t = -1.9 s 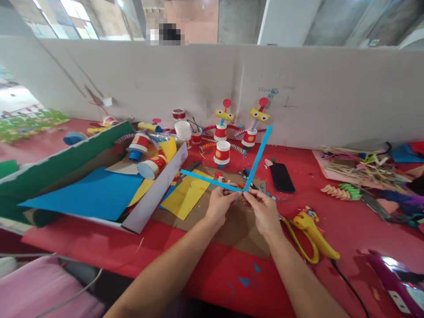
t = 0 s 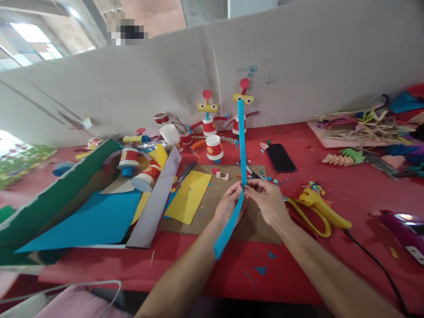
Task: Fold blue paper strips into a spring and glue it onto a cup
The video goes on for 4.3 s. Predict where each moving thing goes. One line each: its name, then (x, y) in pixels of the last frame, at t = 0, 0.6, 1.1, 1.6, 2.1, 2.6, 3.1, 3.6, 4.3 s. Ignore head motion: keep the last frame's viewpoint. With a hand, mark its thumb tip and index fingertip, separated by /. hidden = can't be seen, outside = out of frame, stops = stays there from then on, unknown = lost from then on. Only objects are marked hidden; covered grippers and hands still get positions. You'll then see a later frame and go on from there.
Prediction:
left hand: (244, 186)/(242, 183) (241, 185)/(240, 188) (238, 181)/(239, 186) (244, 183)/(241, 185) (240, 189)/(239, 189) (245, 193)/(239, 190) (243, 191)/(239, 189) (243, 189)/(245, 195) (240, 186)/(244, 195)
right hand: (242, 186)/(243, 183) (241, 189)/(238, 186) (242, 186)/(241, 187) (244, 184)/(244, 188) (241, 186)/(243, 193) stops

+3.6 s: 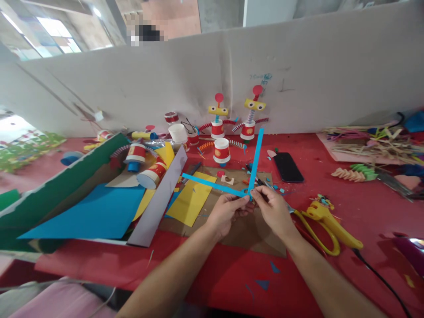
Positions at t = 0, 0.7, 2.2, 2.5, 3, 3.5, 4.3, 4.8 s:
left hand: (251, 195)/(252, 202) (248, 192)/(251, 201) (246, 198)/(243, 195) (249, 196)/(243, 196) (246, 192)/(245, 190) (246, 193)/(244, 194) (247, 193)/(246, 194) (249, 194)/(248, 194)
right hand: (251, 190)/(252, 199) (250, 191)/(251, 199) (249, 195)/(249, 199) (247, 195)/(247, 201) (246, 196)/(242, 197) (250, 192)/(249, 198) stops

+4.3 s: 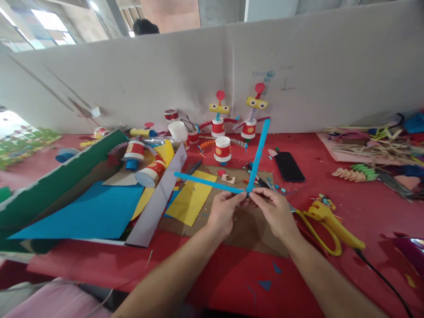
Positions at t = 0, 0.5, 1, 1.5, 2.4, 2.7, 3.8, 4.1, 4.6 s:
left hand: (249, 192)/(248, 194) (251, 194)/(250, 193) (246, 195)/(247, 192) (251, 197)/(250, 193) (247, 197)/(244, 196) (248, 196)/(244, 194) (254, 195)/(252, 203) (248, 192)/(245, 200) (250, 192)/(250, 196)

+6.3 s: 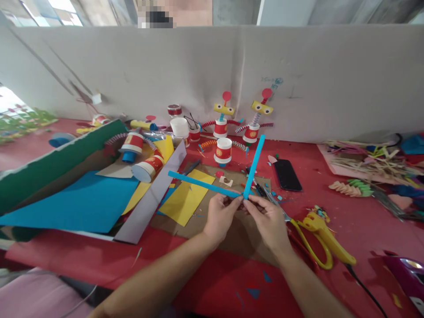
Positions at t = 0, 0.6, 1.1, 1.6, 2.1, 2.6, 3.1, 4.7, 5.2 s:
joined blue paper strips: (244, 198) (248, 199) (247, 202) (243, 199) (246, 197) (252, 201) (249, 196) (233, 194) (233, 193)
left hand: (245, 197)/(244, 198) (247, 199)/(244, 197) (249, 200)/(242, 199) (246, 198)/(236, 197) (246, 196)/(246, 198) (251, 203)/(251, 200) (249, 200)/(247, 198) (230, 195)/(235, 195) (230, 193)/(234, 193)
right hand: (245, 201)/(243, 197) (247, 200)/(245, 198) (247, 203)/(245, 197) (245, 203)/(242, 195) (248, 199)/(246, 199) (253, 196)/(252, 205) (250, 199)/(248, 203) (218, 155)/(216, 152) (236, 144)/(233, 141)

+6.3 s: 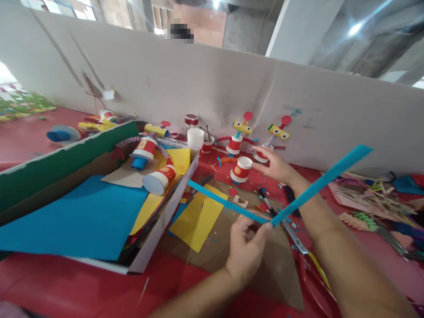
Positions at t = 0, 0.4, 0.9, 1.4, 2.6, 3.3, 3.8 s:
joined blue paper strips: (272, 223) (264, 220) (268, 219) (277, 221) (275, 222) (277, 222) (283, 225)
left hand: (271, 223)/(271, 223) (268, 220)/(264, 219) (268, 220)/(265, 221) (284, 227)/(281, 224) (274, 221)/(276, 228) (277, 222)/(279, 229) (284, 231)/(284, 229)
right hand: (254, 165)/(252, 150) (262, 224)/(256, 215) (272, 221)/(267, 223) (280, 222)/(274, 223) (278, 225)/(275, 218) (280, 222)/(277, 220) (283, 224)/(281, 221)

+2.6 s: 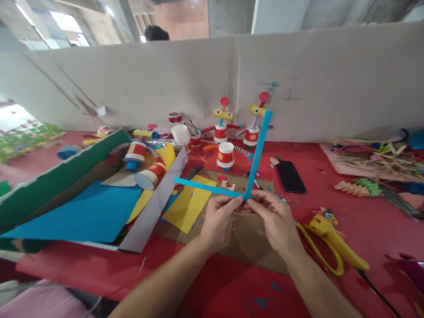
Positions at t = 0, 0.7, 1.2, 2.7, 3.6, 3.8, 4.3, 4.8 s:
left hand: (243, 197)/(247, 203) (246, 197)/(250, 203) (251, 204)/(253, 203) (247, 202)/(248, 201) (248, 200)/(245, 202) stops

